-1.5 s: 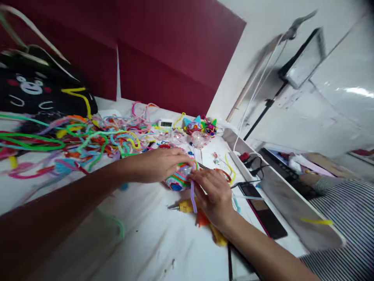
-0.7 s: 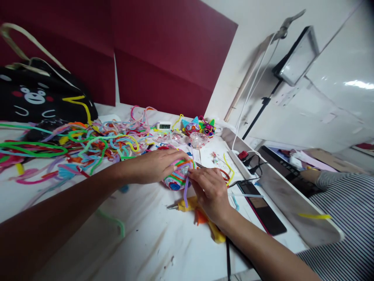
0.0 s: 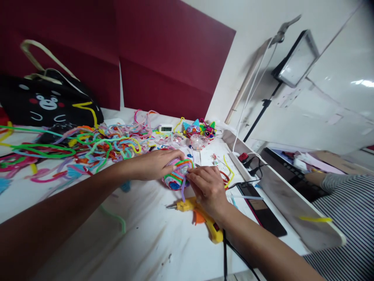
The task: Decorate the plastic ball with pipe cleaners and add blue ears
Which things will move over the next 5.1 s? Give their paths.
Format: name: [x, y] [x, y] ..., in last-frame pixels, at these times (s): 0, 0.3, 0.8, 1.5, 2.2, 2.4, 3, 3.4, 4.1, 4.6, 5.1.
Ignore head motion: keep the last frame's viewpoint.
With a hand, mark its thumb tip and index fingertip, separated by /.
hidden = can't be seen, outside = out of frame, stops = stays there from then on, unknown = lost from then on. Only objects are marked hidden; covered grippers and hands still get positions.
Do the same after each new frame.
plastic ball wrapped in colorful pipe cleaners: [177, 173] [178, 172] [181, 171] [181, 171] [183, 169] stops
yellow hot glue gun: [196, 208] [196, 208] [196, 208] [196, 208] [196, 208] [196, 208] [196, 208] [196, 208] [196, 208] [198, 207] [209, 207]
left hand: [175, 165]/[185, 161] [177, 164]/[185, 162] [180, 162]/[189, 159] [181, 162]/[188, 160] [185, 168]/[190, 157] [183, 161]/[189, 157] [186, 172]/[192, 165] [185, 172]/[193, 167] stops
right hand: [190, 180]/[185, 178] [192, 178]/[186, 175] [196, 184]/[186, 173] [195, 184]/[187, 175] [195, 182]/[188, 173] [194, 182]/[188, 173] [194, 183]/[188, 175] [196, 183]/[190, 179] [208, 202]/[202, 199] [209, 224]/[203, 201] [225, 223]/[220, 209]

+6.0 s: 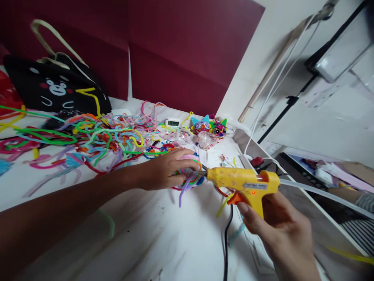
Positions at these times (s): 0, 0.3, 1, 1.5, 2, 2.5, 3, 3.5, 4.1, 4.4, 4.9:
purple pipe cleaner: [183, 190] [182, 192] [183, 195] stops
yellow hot glue gun: [244, 184] [236, 189] [228, 195] [229, 195] [229, 197] [230, 199] [227, 194] [231, 195] [228, 193] stops
left hand: [185, 176]/[198, 172] [186, 178]/[199, 173] [187, 180]/[200, 178] stops
right hand: [239, 204]/[245, 188] [236, 209]/[242, 195] [232, 217]/[232, 205] [232, 215]/[231, 199] [231, 218]/[230, 203] [230, 222]/[227, 205] [227, 216]/[223, 205] [231, 217]/[229, 210] [230, 214]/[226, 207] [228, 212]/[224, 205] [230, 215]/[225, 209]

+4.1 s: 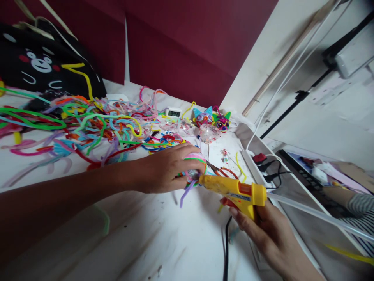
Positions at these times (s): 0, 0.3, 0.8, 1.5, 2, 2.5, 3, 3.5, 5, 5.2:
yellow hot glue gun: [236, 191] [235, 190] [236, 192] [238, 193] [239, 194] [239, 193] [237, 193] [236, 194] [204, 212] [201, 209]
right hand: [234, 212]/[230, 205] [233, 210]/[227, 202] [234, 213]/[229, 206] [238, 217]/[236, 210] [240, 217]/[239, 215] [236, 215]/[236, 214] [231, 214]/[229, 208] [230, 215]/[228, 210] [218, 219]/[217, 212] [211, 202]/[205, 192]

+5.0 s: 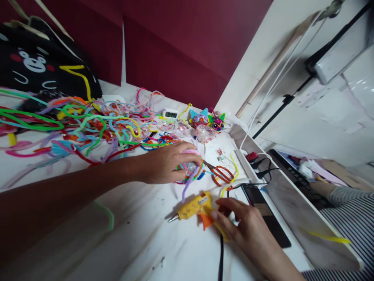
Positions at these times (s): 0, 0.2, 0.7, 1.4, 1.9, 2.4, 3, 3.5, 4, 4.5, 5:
purple pipe cleaner: [187, 185] [187, 185] [187, 186] [185, 185] [185, 184] [189, 181] [191, 171] [197, 169] stops
left hand: [185, 170]/[200, 168] [185, 170]/[200, 168] [186, 171]/[201, 169] [187, 170]/[201, 166] [188, 170]/[204, 157] [189, 169]/[199, 157] [187, 178]/[185, 179] [191, 169]/[191, 171] [196, 166]/[190, 170] [194, 172]/[188, 173] [190, 176]/[187, 176]
right hand: [215, 212]/[214, 206] [208, 196]/[203, 187] [200, 183]/[195, 175] [200, 171]/[198, 172] [197, 172]/[202, 160] [197, 169]/[197, 151] stops

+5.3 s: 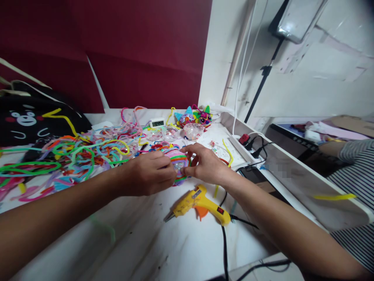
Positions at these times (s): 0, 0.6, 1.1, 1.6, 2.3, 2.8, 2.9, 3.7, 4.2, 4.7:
purple pipe cleaner: [178, 168] [176, 166] [173, 165] [175, 166] [172, 164] stops
left hand: [174, 177]/[171, 179] [167, 168]/[172, 170] [165, 164]/[170, 166] [166, 168]/[167, 170] [166, 160]/[171, 162] [168, 160]/[169, 163] [168, 160]/[168, 163] [168, 161]/[166, 167] [165, 162]/[163, 167] [165, 160]/[162, 166]
right hand: [183, 172]/[180, 152] [184, 171]/[181, 154] [183, 171]/[181, 154] [183, 172]/[180, 154] [182, 172]/[179, 153] [183, 171]/[179, 153] [183, 171]/[179, 153] [181, 172]/[179, 153] [182, 172]/[177, 154] [189, 164]/[184, 151]

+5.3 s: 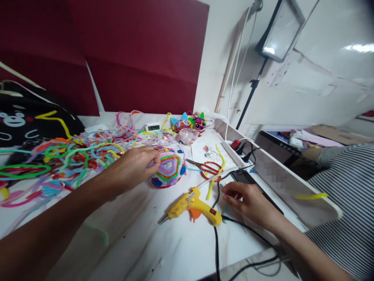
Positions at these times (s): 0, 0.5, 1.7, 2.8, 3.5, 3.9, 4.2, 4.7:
red-handled scissors: [206, 167] [206, 167] [210, 143] [189, 176] [187, 173] stops
yellow pipe cleaner: [223, 165] [223, 165] [213, 162] [202, 200] stops
left hand: [156, 162]/[153, 168] [156, 163]/[153, 168] [157, 165]/[156, 171] [160, 165]/[159, 171] [161, 163]/[160, 170] [161, 159]/[160, 164] stops
right hand: [227, 197]/[222, 197] [223, 196]/[218, 197] [203, 145]/[208, 139] [198, 180]/[191, 174] [196, 177]/[189, 171] [193, 176]/[191, 173] [189, 178]/[191, 173] [188, 175]/[195, 174]

